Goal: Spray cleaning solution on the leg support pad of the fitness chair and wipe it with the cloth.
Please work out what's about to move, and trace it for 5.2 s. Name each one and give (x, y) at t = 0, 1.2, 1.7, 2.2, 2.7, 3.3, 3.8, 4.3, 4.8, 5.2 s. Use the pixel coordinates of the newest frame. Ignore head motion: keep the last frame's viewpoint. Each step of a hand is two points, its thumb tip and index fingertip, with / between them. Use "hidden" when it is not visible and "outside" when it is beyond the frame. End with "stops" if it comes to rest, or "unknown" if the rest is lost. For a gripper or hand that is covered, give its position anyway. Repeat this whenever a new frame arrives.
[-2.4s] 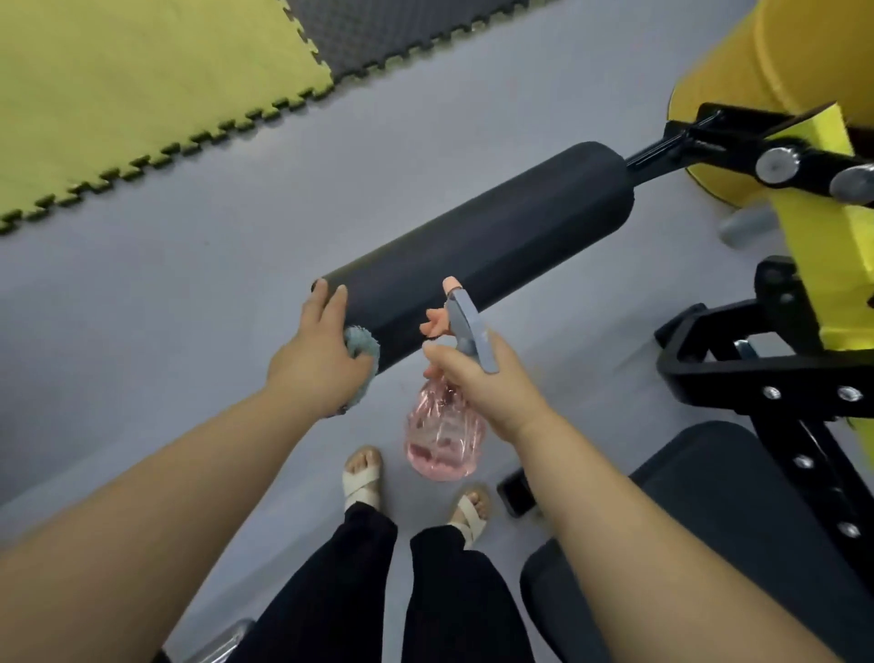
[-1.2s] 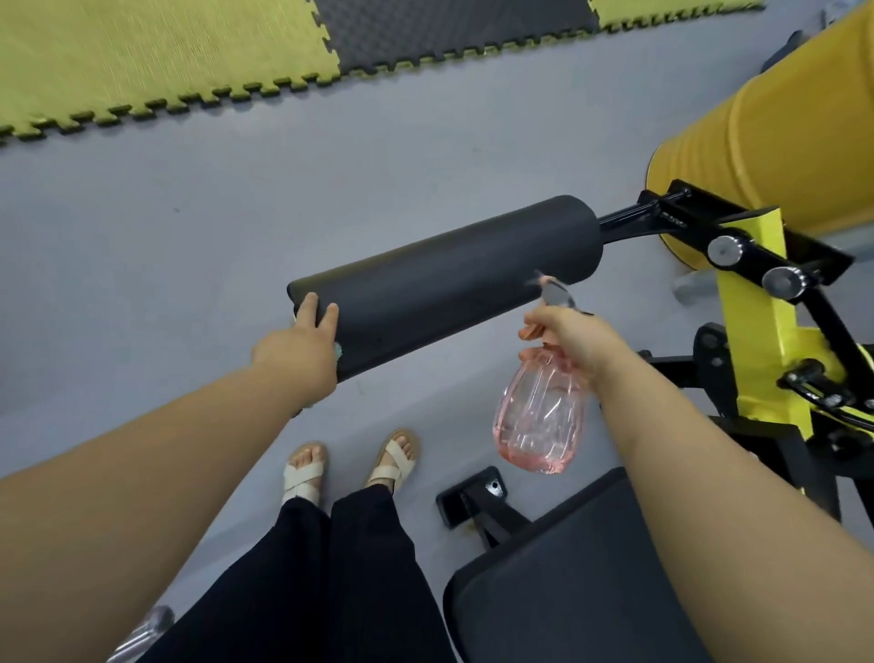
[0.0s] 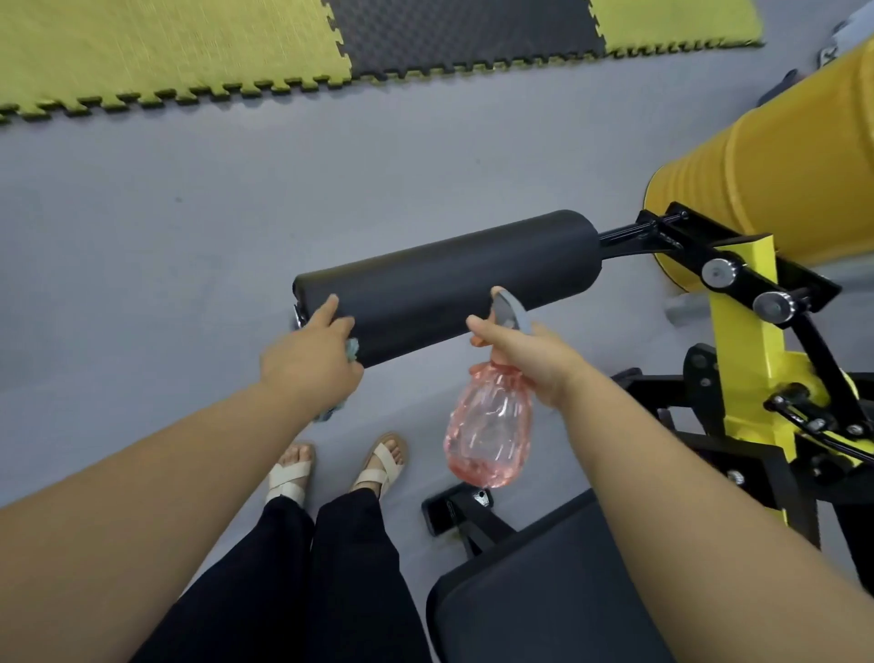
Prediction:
pink spray bottle: (492, 407) (525, 399) (441, 415) (562, 362) (431, 412) (515, 392) (493, 431) (671, 542) (783, 626) (728, 593)
teal cleaning cloth: (350, 355) (358, 402) (337, 372) (349, 353) (351, 379) (342, 400) (436, 461) (655, 537) (698, 573) (681, 530)
black cylindrical leg pad: (448, 286) (445, 289) (446, 287) (446, 286) (446, 284) (444, 284) (764, 446) stops
left hand: (353, 356)/(348, 314) (356, 403)/(358, 353) (325, 377)/(335, 312) (343, 358)/(347, 294) (344, 382)/(348, 334) (355, 368)/(369, 337) (491, 504)/(496, 391) (666, 580)/(688, 510) (735, 583)/(714, 561) (718, 534)/(698, 517)
right hand: (465, 323)/(472, 331) (509, 327)/(509, 320) (425, 336)/(428, 330) (558, 294)/(555, 301) (419, 339)/(416, 342) (520, 324)/(521, 332) (511, 378)/(518, 359) (694, 527)/(692, 520) (819, 621)/(806, 623) (757, 587)/(750, 599)

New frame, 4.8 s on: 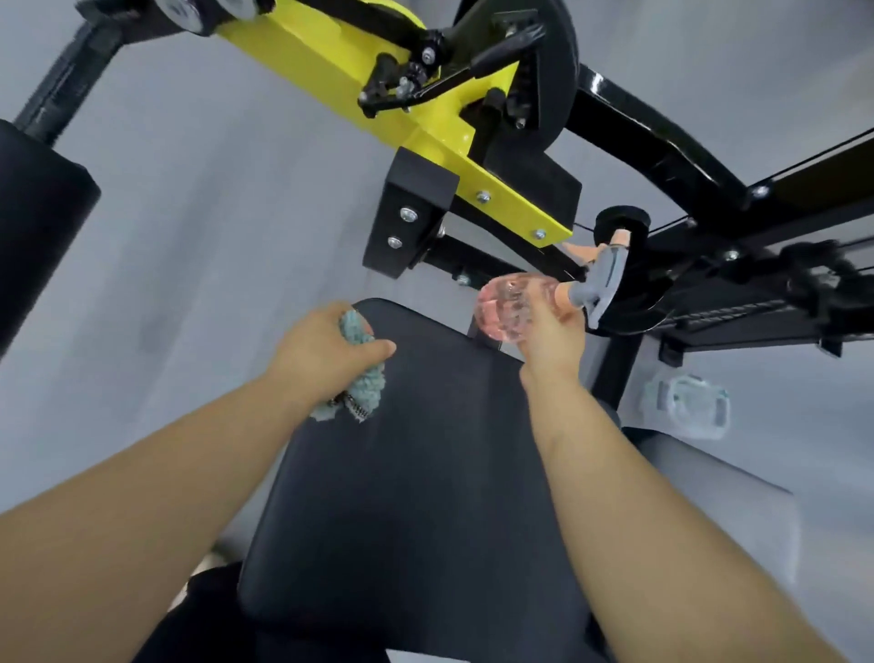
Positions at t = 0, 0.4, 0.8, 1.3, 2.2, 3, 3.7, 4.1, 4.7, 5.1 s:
pink spray bottle: (535, 303) (517, 306) (512, 304) (516, 301) (516, 301) hidden hidden hidden hidden hidden
teal cleaning cloth: (356, 369) (315, 345) (324, 347) (283, 356) outside outside outside outside outside outside
black cylindrical leg pad: (30, 226) (30, 226) (30, 226) (30, 226) (30, 226) outside outside outside outside outside
left hand: (397, 341)/(371, 339) (357, 309)/(334, 311) (362, 308)/(339, 308) (270, 278)/(264, 301) outside outside outside outside outside outside
right hand: (530, 281)/(536, 288) (511, 287)/(529, 296) (503, 282)/(532, 295) (329, 328)/(318, 342) outside outside outside outside outside outside

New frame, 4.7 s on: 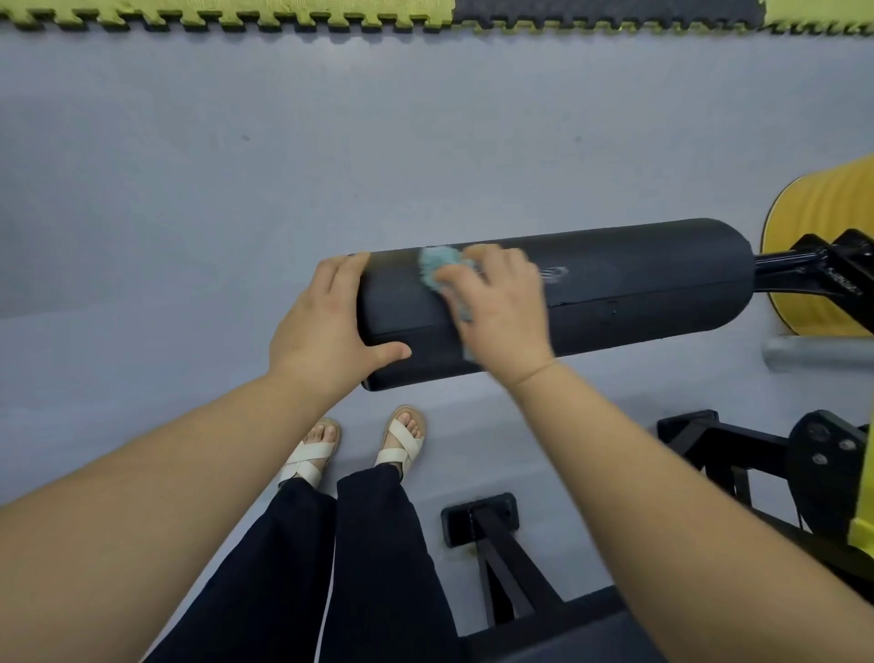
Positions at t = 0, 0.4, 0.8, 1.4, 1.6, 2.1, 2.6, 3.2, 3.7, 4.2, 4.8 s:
teal cleaning cloth: (445, 276) (470, 265) (549, 274) (529, 276) (415, 266) (527, 267) (560, 275) (518, 279) (370, 284) (405, 275) (500, 262)
left hand: (406, 345)/(366, 251) (408, 362)/(366, 275) (390, 361)/(357, 273) (391, 372)/(354, 291) (367, 340)/(358, 296) (363, 321)/(353, 295) (398, 343)/(362, 265) (394, 380)/(368, 308) (361, 367)/(370, 327) (393, 317)/(364, 253) (401, 359)/(366, 287)
right hand: (452, 286)/(449, 281) (474, 258)/(470, 263) (547, 261)/(546, 254) (524, 244)/(528, 242) (407, 260)/(411, 251) (520, 238)/(538, 232) (555, 251)/(565, 248) (510, 252)/(514, 253) (368, 291)/(374, 286) (399, 270)/(408, 274) (498, 254)/(509, 249)

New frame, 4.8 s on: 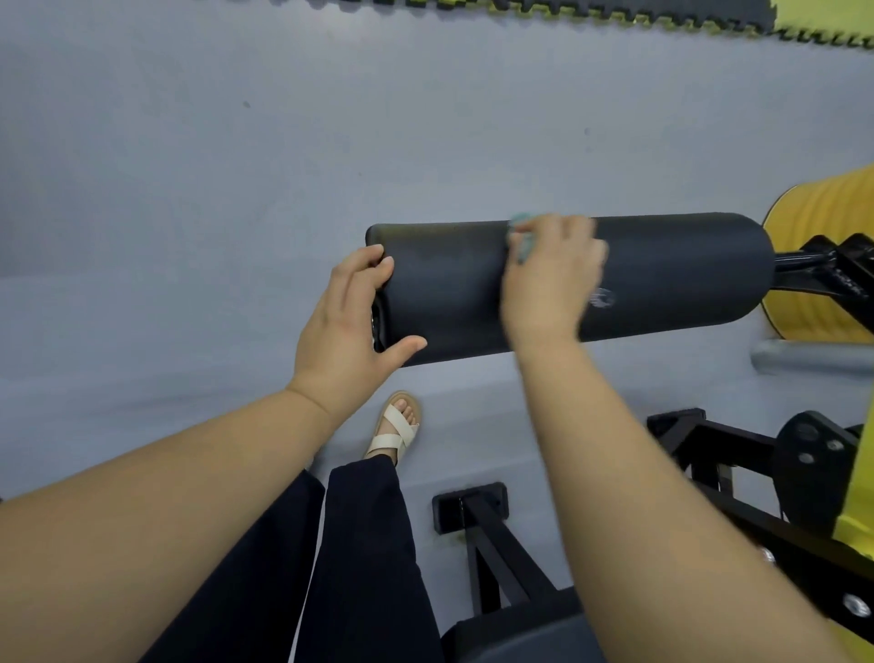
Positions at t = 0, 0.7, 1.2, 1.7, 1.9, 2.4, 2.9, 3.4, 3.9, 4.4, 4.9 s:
teal cleaning cloth: (524, 242) (422, 246) (574, 241) (554, 267) (592, 246) (558, 256) (430, 253) (428, 254) (593, 237) (579, 256) (391, 258)
left hand: (420, 336)/(387, 259) (399, 337)/(390, 291) (406, 295)/(382, 249) (415, 341)/(381, 245) (410, 332)/(382, 262) (403, 346)/(385, 278) (391, 356)/(385, 299) (425, 312)/(390, 226) (424, 349)/(395, 265) (413, 350)/(395, 287) (393, 356)/(394, 312)
right hand: (524, 233)/(534, 229) (421, 251)/(427, 243) (582, 208)/(586, 205) (558, 263)/(552, 252) (586, 251)/(594, 245) (555, 232)/(554, 215) (433, 265)/(422, 239) (429, 251)/(430, 232) (599, 225)/(601, 207) (588, 230)/(581, 212) (398, 269)/(388, 248)

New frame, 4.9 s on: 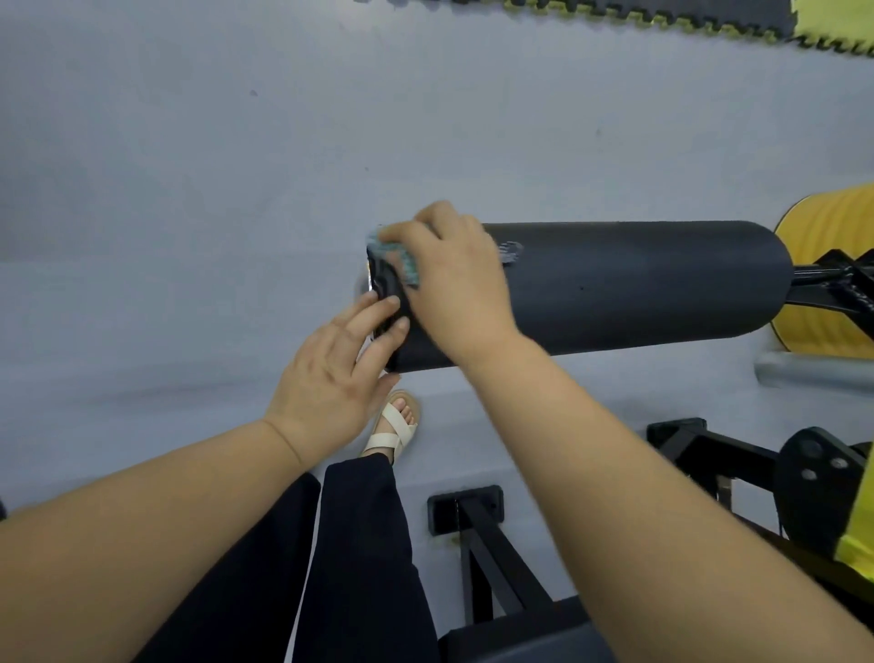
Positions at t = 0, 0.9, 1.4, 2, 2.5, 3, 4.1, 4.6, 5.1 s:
teal cleaning cloth: (396, 258) (569, 257) (505, 254) (569, 264) (660, 281) (621, 258) (631, 259) (689, 255) (775, 272)
left hand: (394, 360)/(397, 315) (432, 335)/(378, 244) (422, 364)/(375, 253) (502, 352)/(489, 267) (559, 324)/(563, 226) (554, 330)/(548, 244) (580, 330)/(551, 251) (563, 329)/(552, 239) (564, 339)/(559, 266)
right hand: (403, 270)/(393, 248) (564, 230)/(562, 217) (498, 228)/(494, 212) (563, 247)/(557, 233) (661, 285)/(668, 257) (634, 267)/(620, 254) (632, 257)/(634, 242) (705, 252)/(696, 235) (791, 262)/(797, 243)

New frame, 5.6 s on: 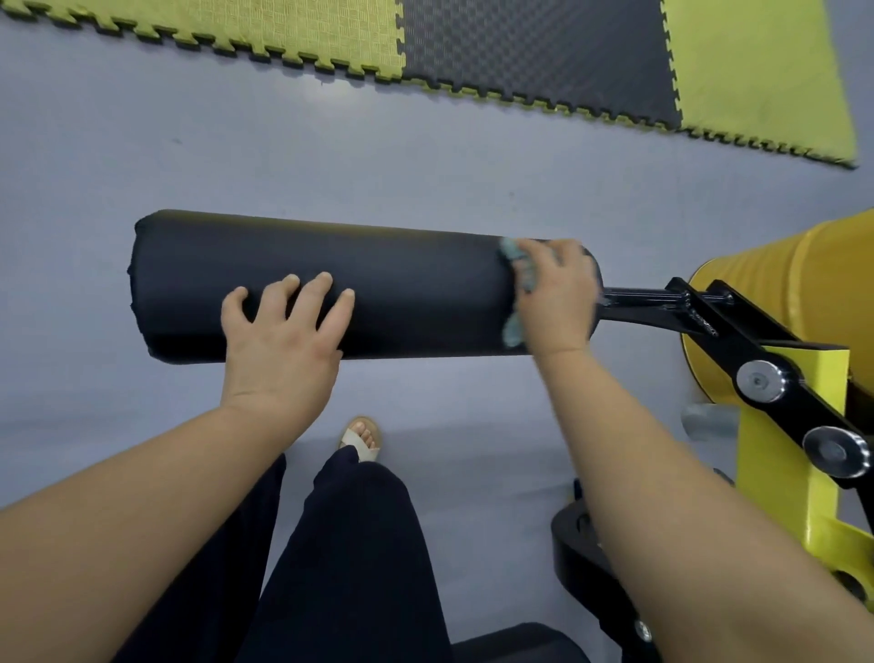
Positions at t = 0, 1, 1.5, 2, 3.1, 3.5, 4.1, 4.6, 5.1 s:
teal cleaning cloth: (519, 280) (460, 241) (576, 273) (409, 270) (302, 248) (362, 269) (445, 269) (399, 255) (530, 253)
left hand: (327, 351)/(333, 290) (333, 329)/(310, 258) (277, 358)/(290, 295) (266, 393)/(291, 325) (187, 321)/(129, 267) (191, 292)/(146, 243) (335, 316)/(319, 252) (370, 352)/(360, 263) (332, 400)/(350, 320)
right hand: (526, 264)/(519, 244) (467, 237)/(465, 219) (591, 259)/(586, 241) (423, 286)/(401, 255) (307, 244)/(299, 212) (374, 272)/(349, 242) (452, 270)/(433, 244) (396, 242)/(387, 221) (534, 257)/(532, 235)

